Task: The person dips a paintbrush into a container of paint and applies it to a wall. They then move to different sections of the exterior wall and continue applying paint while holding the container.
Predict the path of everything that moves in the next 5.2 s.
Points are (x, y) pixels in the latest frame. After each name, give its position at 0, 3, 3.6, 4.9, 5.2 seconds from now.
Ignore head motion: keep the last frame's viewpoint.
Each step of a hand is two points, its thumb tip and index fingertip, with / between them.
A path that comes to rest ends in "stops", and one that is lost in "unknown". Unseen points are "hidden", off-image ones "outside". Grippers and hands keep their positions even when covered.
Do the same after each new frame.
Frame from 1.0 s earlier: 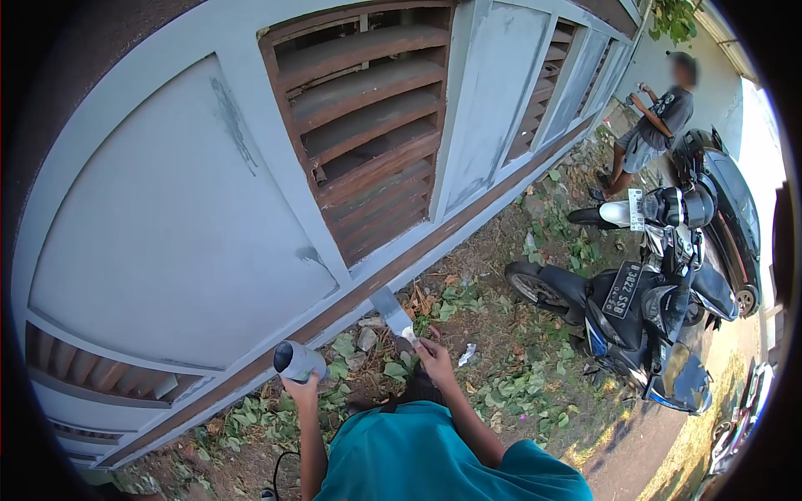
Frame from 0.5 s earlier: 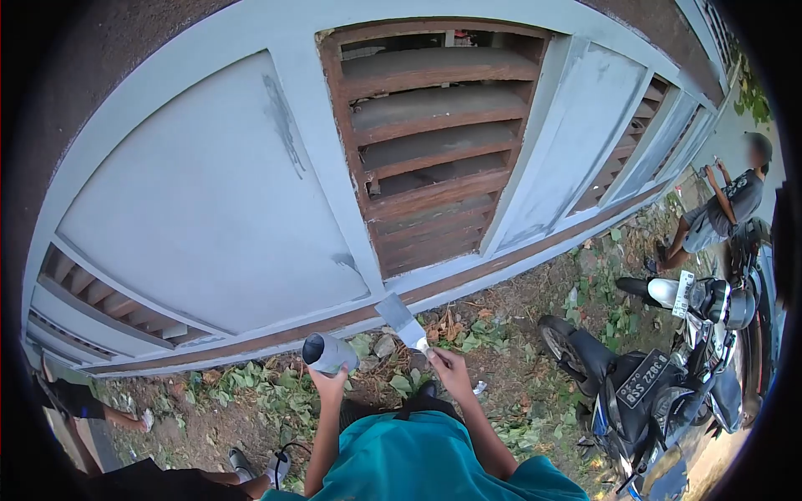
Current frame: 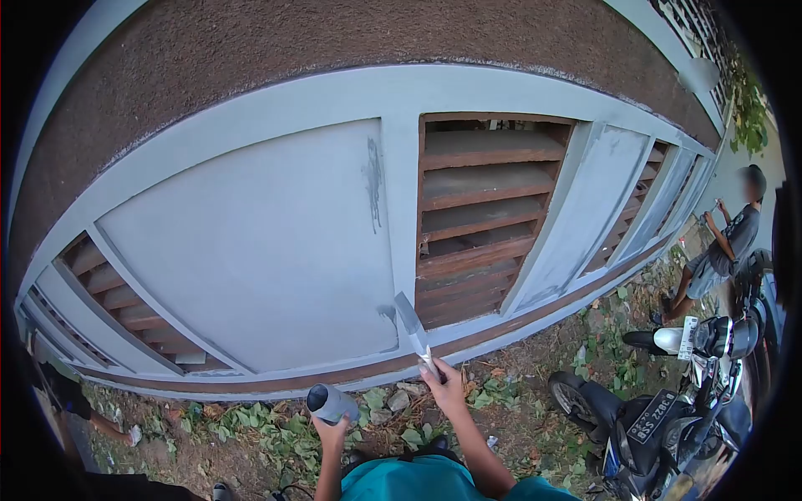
paintbrush with white handle: (419, 339) (406, 176) (403, 227) (417, 262) (414, 274)
gray plastic paint container: (332, 405) (303, 418) (277, 412) (308, 445) (330, 459)
left hand: (347, 414)/(318, 399) (316, 426)/(289, 411) (287, 423)/(261, 408) (320, 450)/(289, 443) (345, 463)/(311, 460)
right hand: (422, 369)/(421, 361) (418, 208)/(399, 229) (413, 256)/(397, 272) (430, 285)/(414, 298) (427, 294)/(416, 307)

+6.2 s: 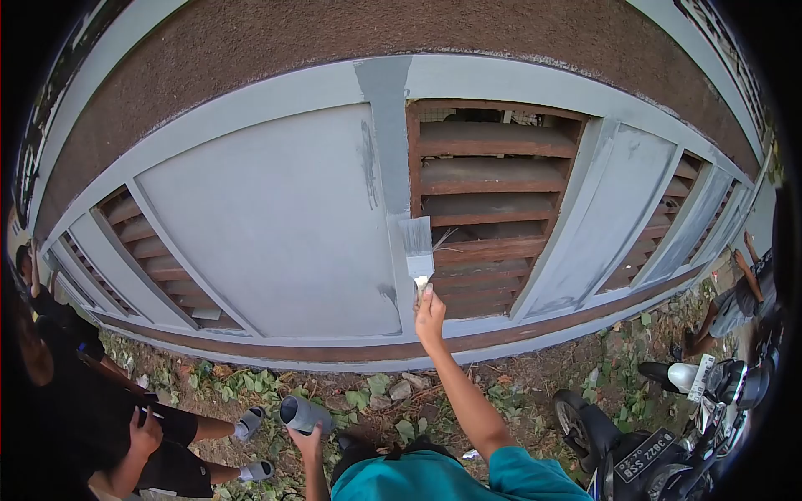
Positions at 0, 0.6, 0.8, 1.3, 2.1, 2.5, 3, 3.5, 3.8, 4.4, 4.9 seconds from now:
paintbrush with white handle: (420, 264) (411, 267) (403, 252) (407, 265) (404, 256) (411, 267) (407, 291) (411, 288) (406, 275) (409, 299) (405, 288)
gray plastic paint container: (305, 416) (306, 434) (303, 429) (298, 417) (300, 421) (296, 416) (291, 422) (294, 409) (303, 419) (311, 426) (301, 413)
left hand: (320, 422)/(291, 412) (319, 439)/(290, 430) (316, 434)/(288, 425) (310, 424)/(283, 415) (313, 428)/(285, 419) (310, 425)/(284, 413) (305, 429)/(277, 419) (308, 416)/(281, 404) (318, 425)/(290, 416) (326, 434)/(297, 422) (314, 420)/(290, 409)
right hand: (430, 285)/(416, 299) (418, 286)/(409, 296) (412, 272)/(404, 284) (416, 283)/(408, 295) (411, 277)/(402, 289) (419, 286)/(407, 300) (416, 306)/(408, 319) (417, 302)/(408, 312) (413, 293)/(407, 305) (417, 315)/(409, 328) (410, 307)/(402, 320)

